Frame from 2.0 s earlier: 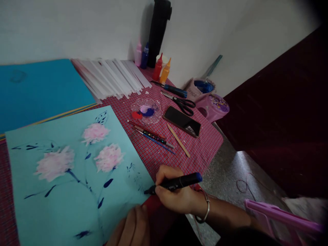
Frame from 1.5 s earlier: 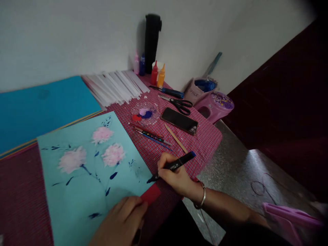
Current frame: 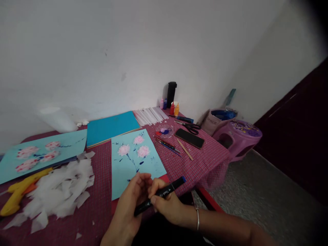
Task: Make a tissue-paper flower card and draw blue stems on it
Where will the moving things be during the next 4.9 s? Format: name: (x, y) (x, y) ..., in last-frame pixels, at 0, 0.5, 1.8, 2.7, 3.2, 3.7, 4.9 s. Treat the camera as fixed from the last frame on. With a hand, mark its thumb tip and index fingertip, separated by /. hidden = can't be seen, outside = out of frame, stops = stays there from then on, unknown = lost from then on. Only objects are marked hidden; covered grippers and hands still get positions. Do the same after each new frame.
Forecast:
black marker with blue end: (161, 195) (163, 183) (172, 152) stops
light blue card with three pink flowers: (135, 159) (135, 159) (136, 158) (132, 157) (131, 147) (133, 156) (123, 139)
left hand: (140, 173)/(149, 178) (156, 199)/(155, 188) (117, 160)/(115, 166) (118, 163)/(115, 164) (99, 159)/(104, 166) (120, 166)/(120, 160) (114, 160)/(110, 151)
right hand: (150, 200)/(154, 198) (159, 183)/(161, 184) (168, 147)/(169, 152) (158, 178)/(153, 165) (155, 159)/(152, 160) (158, 169)/(154, 166) (144, 149)/(147, 151)

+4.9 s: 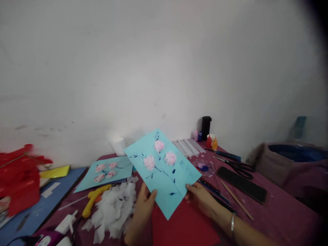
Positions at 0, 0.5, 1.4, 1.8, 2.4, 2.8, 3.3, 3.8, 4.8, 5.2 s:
black marker with blue end: (218, 198) (218, 198) (218, 198) (218, 198) (218, 198) (206, 192) (206, 191) (210, 197) stops
light blue card with three pink flowers: (163, 169) (148, 160) (105, 167) stops
red paper sheet: (182, 226) (182, 226) (182, 226) (182, 226) (174, 195) (174, 193) (173, 190) (174, 191) (175, 206) (177, 209)
left hand: (157, 189)/(153, 180) (149, 172)/(146, 175) (109, 165)/(111, 167) (109, 169)/(111, 168) outside/(180, 245) (167, 238)/(182, 228) (168, 217)/(174, 213) (174, 223)/(173, 217) outside/(167, 228) (134, 218)/(135, 208)
right hand: (183, 184)/(184, 188) (179, 174)/(176, 174) (176, 184)/(174, 189) (175, 186)/(174, 189) (212, 184)/(208, 185) (213, 199)/(209, 195) (213, 199)/(210, 196) (194, 219)/(195, 221) (205, 245)/(195, 241) (202, 240)/(192, 233)

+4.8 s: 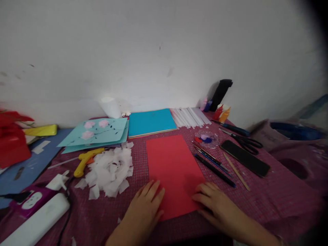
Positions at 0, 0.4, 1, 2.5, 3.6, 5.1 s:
yellow hot glue gun: (87, 158) (87, 158) (88, 156) (62, 154) (80, 157) (83, 157)
pile of white tissue paper pieces: (110, 171) (110, 171) (110, 171) (112, 180) (115, 180) (118, 178)
left hand: (156, 211)/(164, 191) (131, 182)/(132, 172) (86, 160)/(81, 168) (59, 168)/(49, 173) (77, 169)/(71, 172) (80, 170)/(75, 173)
right hand: (201, 208)/(191, 204) (198, 204)/(189, 197) (141, 152)/(139, 153) (102, 178)/(102, 171) (109, 166)/(112, 161) (108, 162)/(107, 163)

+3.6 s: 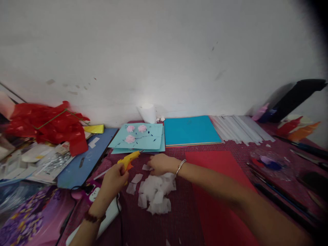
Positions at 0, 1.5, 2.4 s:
yellow hot glue gun: (127, 161) (130, 163) (136, 161)
left hand: (125, 173)/(121, 176) (128, 175)/(125, 178) (140, 167)/(139, 168)
right hand: (151, 174)/(152, 169) (152, 172)/(151, 174) (163, 169)/(158, 167)

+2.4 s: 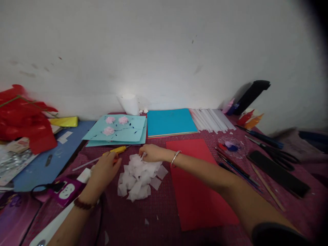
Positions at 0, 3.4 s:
yellow hot glue gun: (116, 152) (221, 168)
left hand: (121, 158)/(119, 159) (196, 212)/(182, 190)
right hand: (144, 158)/(140, 156) (224, 175)/(206, 171)

